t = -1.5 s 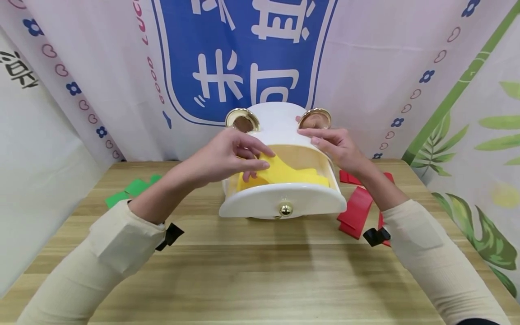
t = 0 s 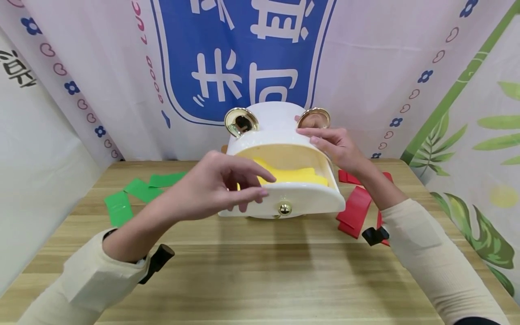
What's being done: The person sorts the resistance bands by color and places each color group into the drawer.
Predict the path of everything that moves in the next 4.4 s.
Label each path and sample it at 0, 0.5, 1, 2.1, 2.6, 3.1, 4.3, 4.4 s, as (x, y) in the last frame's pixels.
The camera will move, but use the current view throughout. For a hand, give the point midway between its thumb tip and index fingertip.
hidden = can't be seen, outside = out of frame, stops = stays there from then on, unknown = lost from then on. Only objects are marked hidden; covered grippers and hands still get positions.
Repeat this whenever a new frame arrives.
white arched drawer with gold knob: (282, 188) (282, 188) (282, 188) (280, 168) (278, 163) stops
white rectangular drawer with gold knob: hidden hidden hidden (281, 193) (281, 193) (278, 191) (281, 206) (280, 208)
left hand: (261, 191) (276, 217) (285, 213) (281, 184) (269, 174) (268, 197) (278, 225) (278, 228)

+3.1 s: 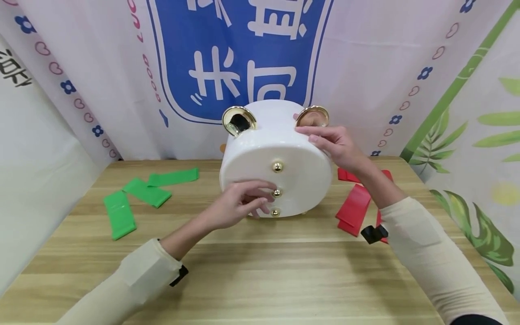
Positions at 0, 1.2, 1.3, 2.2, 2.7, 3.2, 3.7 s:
white rectangular drawer with gold knob: (277, 190) (279, 206) (279, 207) (278, 211) stops
left hand: (267, 197) (276, 224) (276, 227) (276, 234) (276, 238) (226, 211) (156, 163)

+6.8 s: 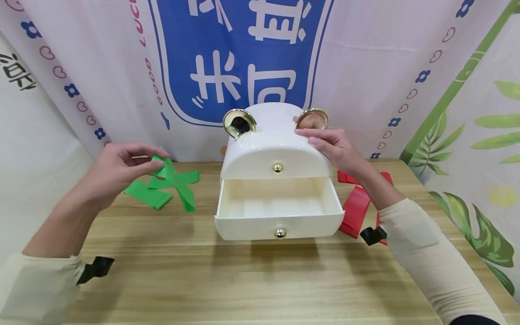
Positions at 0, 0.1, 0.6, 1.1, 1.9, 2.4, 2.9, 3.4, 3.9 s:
green resistance band: (179, 181) (183, 178) (195, 169) (216, 168) (276, 178) (308, 189) (293, 201) (281, 208) (271, 210)
left hand: (160, 161) (164, 159) (177, 144) (201, 140) (264, 150) (305, 165) (286, 185) (269, 195) (254, 194)

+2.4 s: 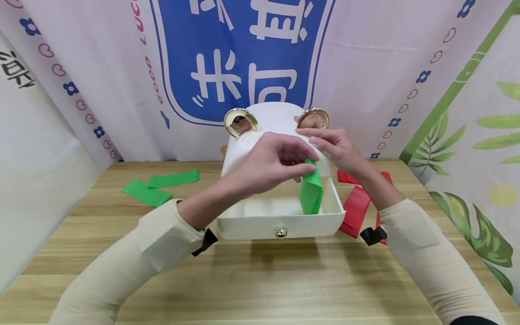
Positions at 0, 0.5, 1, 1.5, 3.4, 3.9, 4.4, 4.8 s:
green resistance band: (311, 189) (295, 201) (283, 208) (272, 210) stops
left hand: (307, 165) (287, 185) (270, 195) (255, 194) (134, 182) unknown

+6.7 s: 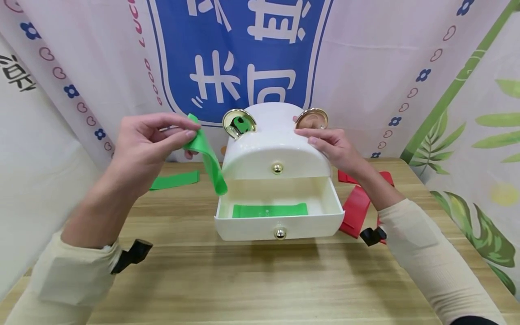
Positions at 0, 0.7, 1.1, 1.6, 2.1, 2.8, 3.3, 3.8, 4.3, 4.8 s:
green resistance band: (209, 156) (263, 171) (292, 182) (299, 200) (285, 206) (278, 211) stops
left hand: (190, 133) (250, 151) (286, 164) (289, 184) (270, 196) (253, 202) (215, 176) (172, 168) (153, 182) (151, 182)

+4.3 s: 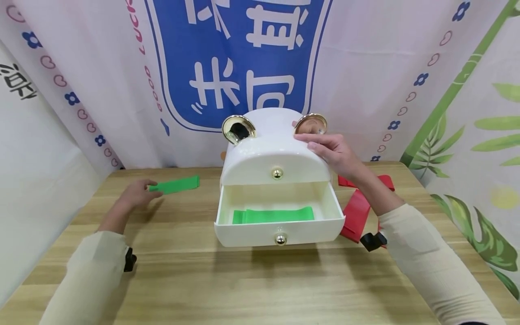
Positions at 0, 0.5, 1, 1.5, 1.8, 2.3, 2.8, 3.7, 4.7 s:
green resistance band: (175, 185) (175, 186) (175, 187) (181, 185) (181, 176) (201, 174) (222, 170) (312, 187) (271, 213)
left hand: (153, 188) (151, 187) (155, 176) (165, 164) (170, 158) (184, 150) (209, 144) (304, 167) (249, 205)

